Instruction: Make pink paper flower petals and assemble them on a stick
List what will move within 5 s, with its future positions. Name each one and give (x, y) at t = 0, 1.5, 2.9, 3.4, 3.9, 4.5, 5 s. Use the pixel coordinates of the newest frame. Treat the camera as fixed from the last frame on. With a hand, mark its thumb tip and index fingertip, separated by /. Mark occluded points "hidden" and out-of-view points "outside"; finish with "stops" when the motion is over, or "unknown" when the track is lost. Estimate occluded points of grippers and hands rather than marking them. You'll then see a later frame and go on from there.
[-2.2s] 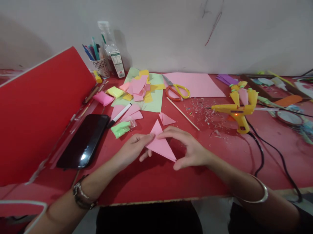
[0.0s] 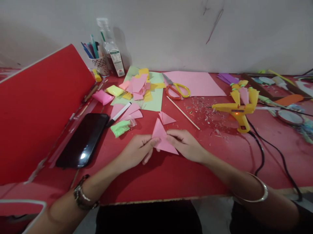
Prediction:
folded pink paper triangle: (162, 139) (162, 133) (158, 154) (161, 145) (160, 139) (165, 145) (165, 146)
thin wooden stick: (183, 113) (183, 113) (183, 113) (183, 113) (183, 113) (179, 108) (180, 115)
left hand: (160, 139)/(150, 156) (163, 142)/(161, 160) (161, 144)/(154, 150) (162, 150)/(152, 161) (161, 144)/(152, 151) (160, 150)/(160, 154) (157, 161)/(160, 155)
right hand: (165, 136)/(165, 143) (160, 140)/(164, 143) (158, 158)/(164, 169) (163, 141)/(167, 151) (167, 136)/(164, 144) (180, 118)/(176, 115) (193, 124)/(189, 126)

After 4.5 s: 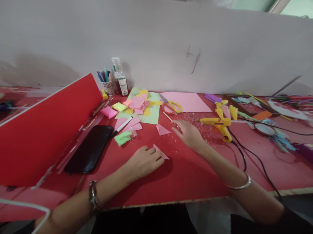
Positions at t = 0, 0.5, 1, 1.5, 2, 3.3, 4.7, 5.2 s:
folded pink paper triangle: (161, 153) (161, 153) (160, 153) (159, 150) (162, 152) (160, 148) (159, 147) (158, 148)
thin wooden stick: (172, 121) (174, 127) (163, 160) (160, 158) (162, 157) (163, 149) (161, 148) (160, 150)
left hand: (157, 157)/(157, 161) (154, 167)/(157, 162) (153, 166)/(158, 161) (155, 164)/(159, 162) (160, 159)/(160, 158) (156, 149)/(155, 150) (157, 148)/(156, 149) (159, 150)/(155, 153)
right hand: (173, 129)/(170, 127) (185, 135)/(181, 136) (173, 163)/(172, 165) (163, 160)/(164, 161) (165, 159)/(165, 160) (165, 152)/(163, 152) (163, 149)/(164, 152) (162, 151)/(167, 156)

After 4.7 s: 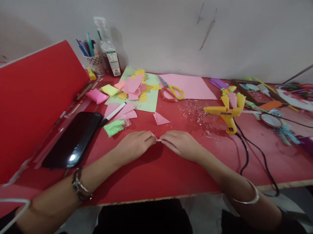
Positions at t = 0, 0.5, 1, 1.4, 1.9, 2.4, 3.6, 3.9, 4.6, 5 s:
folded pink paper triangle: (156, 138) (155, 139) (155, 136) (150, 148) (149, 143) (150, 146) (149, 151) (150, 155) (148, 150) (148, 156)
thin wooden stick: (158, 140) (158, 143) (149, 146) (136, 166) (139, 157) (139, 161) (153, 156) (154, 158) (134, 165) (137, 165)
left hand: (154, 140)/(153, 141) (156, 143)/(152, 145) (152, 141)/(146, 154) (156, 145)/(146, 160) (155, 151)/(149, 162) (155, 156)/(152, 166) (156, 157)/(155, 166) (156, 161)/(152, 167) (156, 155)/(156, 169) (154, 158)/(148, 172)
right hand: (161, 142)/(162, 144) (159, 144)/(165, 148) (165, 145)/(164, 145) (163, 157)/(161, 157) (164, 148)/(161, 147) (160, 151)/(160, 149) (160, 155)/(159, 155) (158, 156)/(161, 158) (163, 151)/(158, 148) (159, 156)/(163, 158)

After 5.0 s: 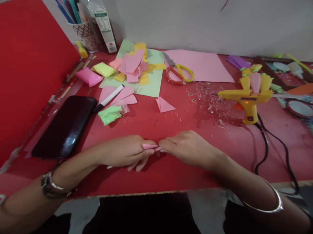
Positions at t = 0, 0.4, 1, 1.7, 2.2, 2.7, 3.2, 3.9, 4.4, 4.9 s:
folded pink paper triangle: (150, 147) (158, 155) (151, 143) (154, 143) (160, 142) (159, 139) (157, 131) (146, 111) (151, 103) (152, 105)
folded pink paper triangle: (165, 105) (165, 105) (165, 105) (165, 105) (165, 105) (165, 105) (165, 105) (165, 105) (167, 102) (165, 95)
thin wooden stick: (137, 157) (162, 150) (156, 144) (157, 143) (161, 139) (166, 135) (170, 131) (177, 91) (165, 98) (151, 97)
left hand: (156, 151)/(149, 165) (151, 148)/(150, 153) (157, 146)/(143, 158) (158, 145)/(143, 159) (149, 138)/(149, 143) (147, 134)/(153, 135) (148, 129)/(145, 128) (143, 116)/(139, 95) (152, 114)/(152, 113) (151, 113)/(150, 117)
right hand: (162, 148)/(166, 149) (162, 152)/(169, 163) (162, 143)/(166, 145) (161, 142)/(166, 143) (160, 143)/(166, 151) (160, 141)/(161, 145) (168, 135)/(167, 139) (178, 108)/(176, 105) (173, 107)/(169, 106) (170, 108)/(164, 105)

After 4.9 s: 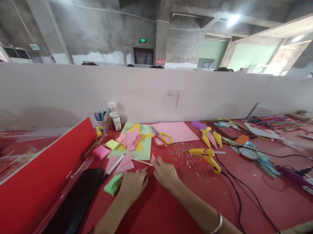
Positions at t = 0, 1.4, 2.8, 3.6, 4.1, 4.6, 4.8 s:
folded pink paper triangle: (153, 159) (158, 152) (144, 162) stops
thin wooden stick: (144, 162) (150, 153) (142, 158) (136, 166) (138, 164) (138, 167) (137, 167)
left hand: (144, 176)/(144, 179) (140, 189)/(145, 196) (143, 164)/(144, 174) (146, 164)/(147, 174) (150, 164)/(148, 172) (147, 164)/(144, 169) (145, 163)/(144, 169)
right hand: (158, 170)/(154, 167) (160, 159)/(159, 159) (153, 164)/(152, 164) (153, 167)/(150, 168) (151, 171)/(149, 166) (150, 169)/(151, 168) (150, 168)/(151, 167)

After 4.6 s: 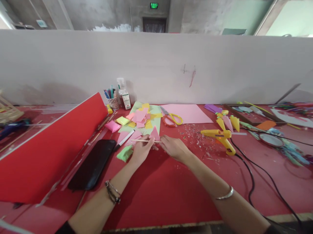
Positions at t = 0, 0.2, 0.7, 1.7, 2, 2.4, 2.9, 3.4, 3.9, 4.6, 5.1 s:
left hand: (156, 137)/(154, 143) (155, 137)/(153, 142) (152, 137)/(153, 142) (159, 142)/(161, 144) (159, 141)/(161, 144) (161, 141)/(160, 143) (159, 140)/(161, 143) (157, 139)/(155, 150) (154, 141)/(153, 150) (155, 141)/(154, 154) (155, 142)/(153, 154)

